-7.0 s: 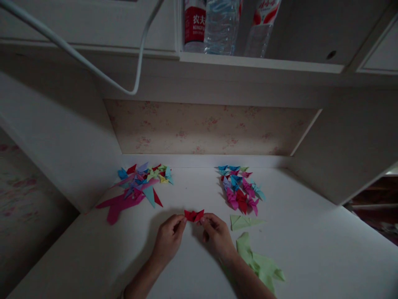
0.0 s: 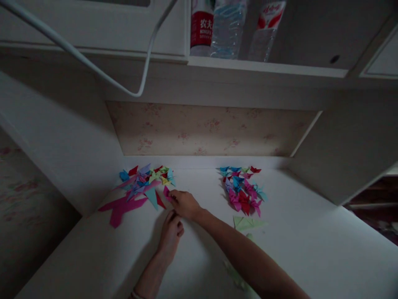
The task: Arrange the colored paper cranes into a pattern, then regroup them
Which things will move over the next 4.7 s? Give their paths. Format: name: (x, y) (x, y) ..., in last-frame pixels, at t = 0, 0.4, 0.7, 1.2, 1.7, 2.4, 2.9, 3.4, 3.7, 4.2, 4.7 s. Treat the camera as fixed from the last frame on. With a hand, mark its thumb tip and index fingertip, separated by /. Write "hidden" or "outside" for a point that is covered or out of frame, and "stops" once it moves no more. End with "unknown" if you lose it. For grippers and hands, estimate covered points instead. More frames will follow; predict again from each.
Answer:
small magenta paper crane: (167, 193) (193, 218) (204, 228) (209, 229) (206, 225) (251, 174) (253, 174) (252, 177) (252, 178) (249, 178) (249, 178)
left hand: (183, 216)/(180, 215) (196, 220)/(190, 207) (201, 228)/(204, 223) (205, 229)/(204, 229) (203, 225)/(200, 225) (247, 172)/(248, 172) (253, 174)/(250, 173) (252, 176)/(246, 175) (252, 175)/(247, 175) (241, 183)/(243, 182) (192, 222)/(190, 220)
right hand: (172, 200)/(169, 198) (203, 226)/(193, 223) (219, 233)/(205, 228) (222, 228)/(217, 219) (250, 207)/(248, 204) (282, 206)/(279, 205) (279, 205)/(275, 206) (279, 205)/(275, 205) (279, 205)/(274, 205) (279, 206)/(275, 206) (280, 209)/(277, 208)

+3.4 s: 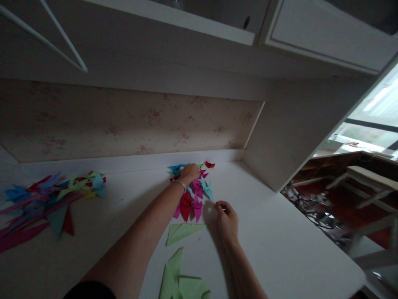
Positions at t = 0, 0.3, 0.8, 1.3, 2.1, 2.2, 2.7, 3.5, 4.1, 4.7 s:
light blue paper crane: (98, 184) (98, 184) (98, 184) (98, 184) (97, 185) (99, 183) (109, 178) (136, 244) (128, 250) (130, 259)
left hand: (200, 173)/(196, 173) (200, 173)/(196, 173) (175, 186)/(180, 184) (84, 258)/(91, 251) (92, 264)/(101, 260) (93, 262)/(101, 260) (95, 262)/(103, 258) (119, 271)/(129, 260) (110, 282)/(110, 289) (107, 278)/(109, 291)
right hand: (217, 205)/(215, 205) (217, 205)/(215, 205) (217, 206)/(216, 205) (218, 210)/(218, 208) (73, 195)/(84, 190) (74, 194)/(87, 192) (95, 185)/(100, 186) (129, 255)/(141, 234) (131, 247)/(137, 226) (112, 283)/(123, 238)

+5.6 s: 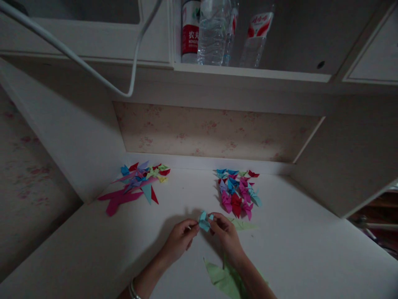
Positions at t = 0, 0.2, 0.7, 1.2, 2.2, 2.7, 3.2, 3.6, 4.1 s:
light blue paper crane: (205, 221) (204, 222) (203, 224) (203, 221) (202, 222) (202, 223) (202, 221) (202, 219) (249, 194)
right hand: (209, 221)/(207, 220) (208, 220)/(207, 218) (204, 227)/(204, 219) (206, 226)/(205, 218) (203, 228)/(202, 216) (202, 229)/(201, 219) (203, 228)/(202, 217) (208, 220)/(205, 220) (254, 196)/(252, 199)

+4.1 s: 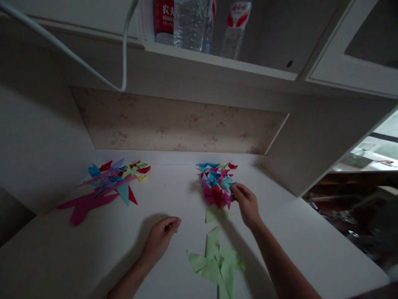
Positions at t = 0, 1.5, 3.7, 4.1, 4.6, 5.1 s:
light blue paper crane: (229, 185) (240, 185) stops
yellow paper crane: (142, 178) (142, 178) (164, 182) (196, 211) stops
left hand: (181, 220)/(181, 225) (178, 214)/(179, 221) (159, 184)/(158, 185) (189, 213)/(189, 208) (190, 216)/(189, 213) (188, 214)/(187, 212)
right hand: (233, 187)/(231, 190) (252, 188)/(249, 183) (206, 209)/(204, 215) (208, 210)/(203, 210) (205, 211)/(203, 216) (206, 210)/(205, 217)

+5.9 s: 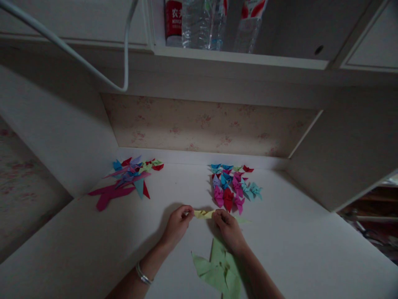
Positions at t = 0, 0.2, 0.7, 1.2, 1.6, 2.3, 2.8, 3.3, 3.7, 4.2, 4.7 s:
yellow paper crane: (203, 213) (203, 214) (198, 205) (239, 170) (251, 174) (251, 173) stops
left hand: (194, 211)/(195, 211) (193, 211)/(191, 206) (192, 205)/(191, 203) (233, 169)/(235, 168) (250, 170)/(252, 169) (248, 173)/(248, 172) (247, 168)/(249, 168) (181, 208)/(181, 207) (158, 212)/(162, 212) (161, 217)/(167, 218) (161, 215)/(169, 216)
right hand: (214, 213)/(214, 221) (214, 213)/(214, 222) (215, 212)/(212, 216) (215, 212)/(210, 216) (214, 216)/(210, 219) (212, 215)/(209, 218) (214, 214)/(210, 218) (213, 217)/(210, 223) (206, 226)/(204, 227) (174, 200)/(176, 207) (130, 174)/(129, 172)

